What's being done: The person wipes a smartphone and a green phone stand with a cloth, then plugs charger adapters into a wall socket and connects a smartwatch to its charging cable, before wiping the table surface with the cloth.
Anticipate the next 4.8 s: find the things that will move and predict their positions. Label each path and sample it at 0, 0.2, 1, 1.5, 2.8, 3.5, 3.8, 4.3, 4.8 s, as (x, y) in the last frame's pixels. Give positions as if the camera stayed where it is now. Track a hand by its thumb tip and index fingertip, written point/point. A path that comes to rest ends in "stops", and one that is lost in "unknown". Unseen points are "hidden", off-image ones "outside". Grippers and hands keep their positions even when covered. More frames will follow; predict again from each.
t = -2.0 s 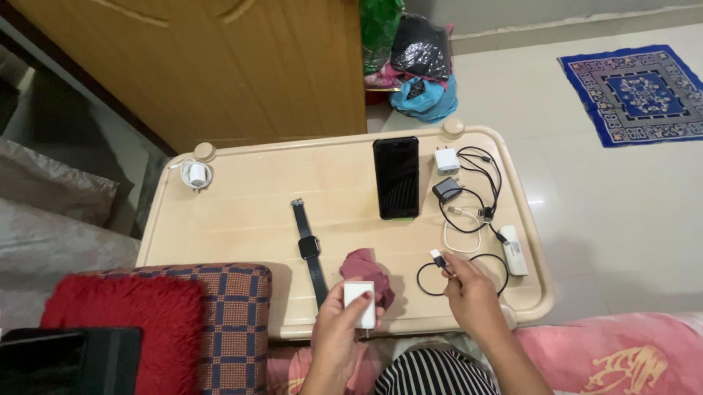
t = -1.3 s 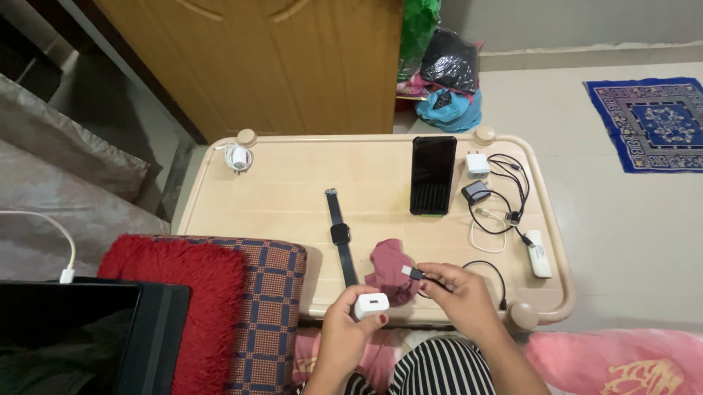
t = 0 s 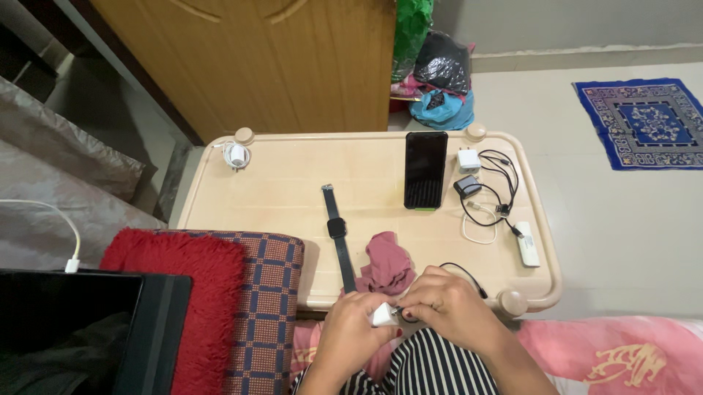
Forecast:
white USB power adapter: (383, 316) (381, 317) (384, 331) (384, 341) (364, 343) (315, 323) (319, 312) (307, 219) hidden
black watch charging cable: (457, 267) (458, 272) (415, 324) (424, 334) (418, 320) (389, 277) (350, 274) (319, 202) (260, 54)
black smartwatch: (336, 228) (336, 228) (336, 228) (336, 228) (336, 228) (336, 228) (336, 224) (319, 189) (252, 38)
left hand: (399, 332)/(394, 305) (402, 336)/(395, 308) (405, 357)/(396, 317) (407, 367)/(404, 332) (378, 357)/(380, 324) (315, 312)/(313, 295) (309, 278)/(318, 280) (305, 196)/(306, 190) (267, 54)/(264, 45)
right hand: (406, 313)/(401, 303) (408, 318)/(403, 309) (426, 332)/(416, 318) (430, 344)/(419, 328) (432, 327)/(418, 320) (419, 255)/(421, 248) (333, 221)/(350, 211) (320, 203)/(320, 198) (284, 32)/(275, 44)

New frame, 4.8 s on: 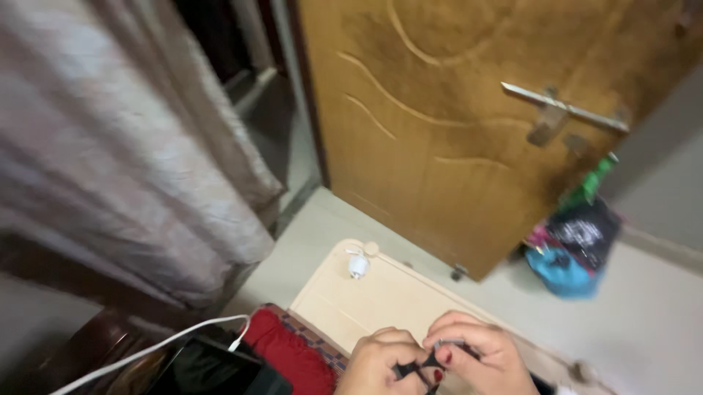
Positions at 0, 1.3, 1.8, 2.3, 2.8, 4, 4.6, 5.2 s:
black watch charging cable: (422, 376) hidden outside outside outside hidden hidden hidden
black smartwatch: (423, 365) outside outside hidden hidden hidden hidden hidden
left hand: (426, 381)/(427, 371) outside outside unknown
right hand: (446, 355)/(435, 354) outside outside outside outside unknown

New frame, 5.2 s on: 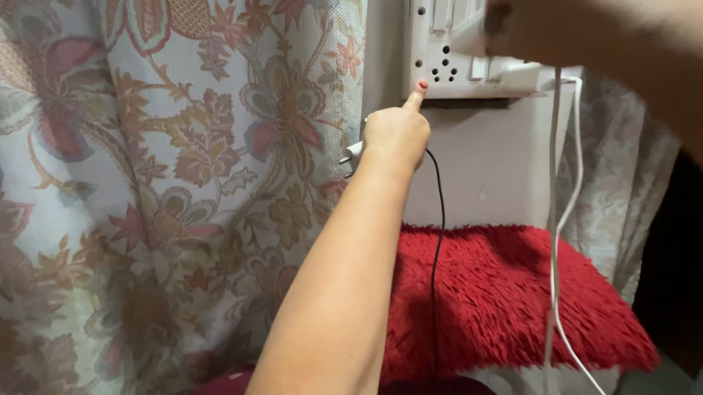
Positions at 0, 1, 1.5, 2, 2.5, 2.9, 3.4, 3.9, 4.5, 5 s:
white USB power adapter: (356, 155) (351, 185) (380, 205) (485, 84) (432, 50) (411, 71) (402, 97) stops
black watch charging cable: (440, 236) (319, 225) (319, 268) (504, 74) (476, 173) (454, 202) (432, 205) (432, 205) (438, 233) (479, 197)
black smartwatch: hidden (406, 194) (398, 231) (351, 234) (354, 271) (357, 245) (360, 243) (360, 289) (337, 380) (341, 387)
white charger with white cable: (470, 35) (431, 253) stops
left hand: (404, 138)/(409, 133) (364, 92)/(370, 106) (367, 127)/(367, 129) (369, 185)/(371, 169) (344, 167)/(358, 168) (330, 151)/(345, 151) (330, 149)/(343, 146) (270, 259)/(354, 259) (321, 364)/(348, 356) (329, 392)/(346, 352)
right hand: (479, 58)/(492, 50) (453, 177)/(443, 162) (391, 223)/(392, 188) (478, 110)/(488, 77) (448, 69)/(444, 38) (440, 86)/(435, 57) (456, 80)/(437, 51) (391, 286)/(367, 265) (452, 383)/(437, 365) outside/(420, 391)

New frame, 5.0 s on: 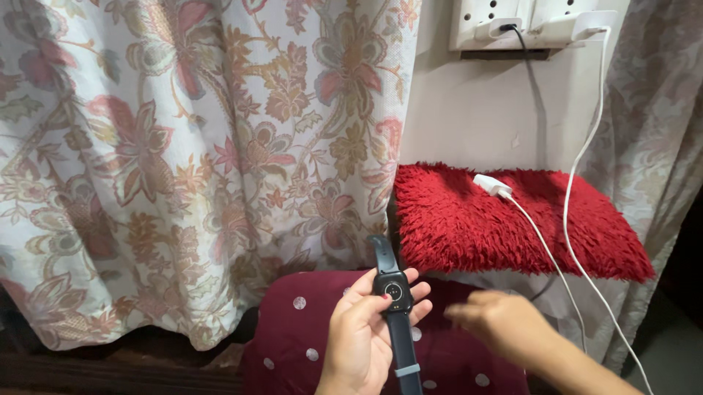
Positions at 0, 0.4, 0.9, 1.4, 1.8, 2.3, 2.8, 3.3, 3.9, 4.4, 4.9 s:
black watch charging cable: (542, 143) (519, 167) (526, 159) (532, 146) (531, 149) (517, 153) (524, 157) (525, 159) (523, 145) (515, 144) (533, 155)
black smartwatch: (393, 293) (399, 299) (394, 290) (409, 287) (438, 275) (440, 274) (457, 274) (444, 272) (454, 261) (459, 288) (461, 305)
left hand: (384, 294)/(399, 267) (393, 297)/(401, 275) (423, 295)/(401, 264) (392, 269)/(408, 254) (412, 257)/(425, 239) (421, 259)/(425, 242) (434, 254)/(438, 251) (427, 248)/(419, 238) (436, 260)/(444, 258) (467, 310)/(440, 259) (464, 320)/(460, 285)
right hand: (472, 326)/(454, 316) (470, 287)/(466, 275) (461, 301)/(448, 279) (464, 279)/(456, 261) (469, 280)/(462, 268) (476, 286)/(465, 273) (487, 284)/(476, 270) (481, 288)/(469, 272) (483, 275)/(476, 256) (479, 285)/(477, 277) (495, 284)/(470, 266)

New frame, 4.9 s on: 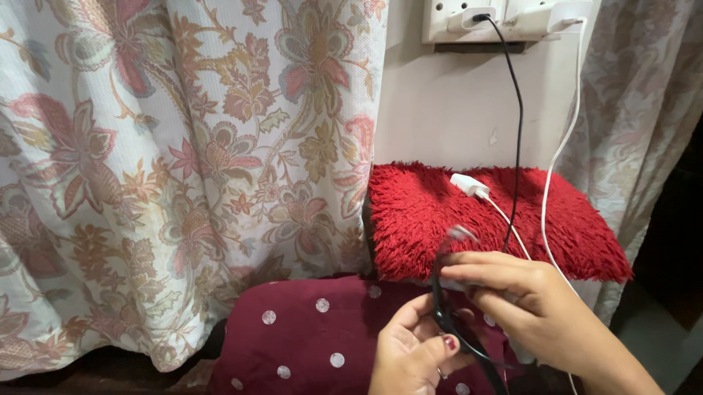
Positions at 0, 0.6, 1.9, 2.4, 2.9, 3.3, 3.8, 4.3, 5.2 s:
black watch charging cable: (518, 159) (490, 168) (495, 177) (494, 178) (489, 178) (490, 178) (482, 176) (491, 172) (498, 94)
black smartwatch: (445, 318) (438, 319) (443, 336) (446, 337) (454, 354) (452, 351) (451, 341) (456, 359) (367, 294)
left hand: (449, 335)/(444, 295) (452, 345)/(417, 295) (416, 313)/(427, 311) (421, 319)/(426, 315) (435, 326)/(437, 321) (440, 333)/(434, 314) (447, 339)/(447, 323) (441, 346)/(442, 335) (359, 271)/(368, 261)
right hand: (481, 296)/(454, 277) (458, 343)/(452, 309) (478, 325)/(465, 305) (497, 339)/(492, 319) (492, 350)/(475, 329) (485, 346)/(473, 326) (478, 344)/(469, 320) (490, 344)/(480, 317) (415, 145)/(420, 140)

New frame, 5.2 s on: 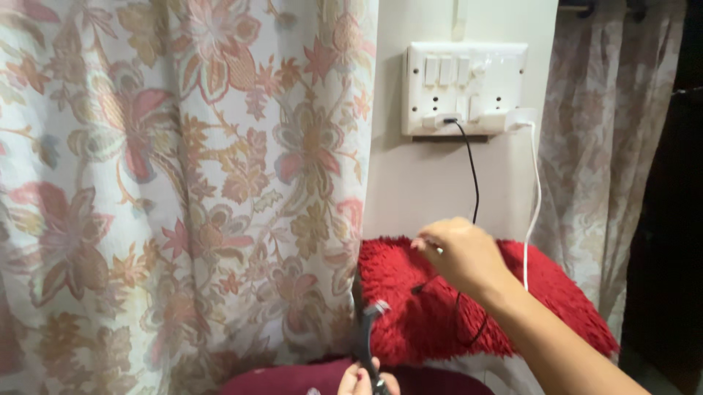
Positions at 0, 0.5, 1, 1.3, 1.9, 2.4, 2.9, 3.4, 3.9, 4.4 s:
white USB power adapter: (440, 121) (445, 116) (442, 122) (444, 126) (451, 128) (529, 102) outside hidden outside outside
black watch charging cable: (477, 203) (484, 213) (490, 236) (494, 246) (492, 242) (589, 264) outside hidden outside outside
black smartwatch: (376, 382) (433, 217) (370, 183) (376, 180) (388, 178) (464, 169) outside outside outside outside
left hand: (367, 358)/(375, 346) (422, 218)/(421, 203) (423, 182)/(430, 147) (429, 174)/(433, 157) (445, 165)/(440, 149) (454, 169)/(453, 159) outside outside outside outside
right hand: (418, 240)/(421, 235) (457, 129)/(456, 118) (456, 134)/(458, 135) (450, 139)/(454, 139) (470, 134)/(469, 134) (545, 110)/(547, 84) outside unknown

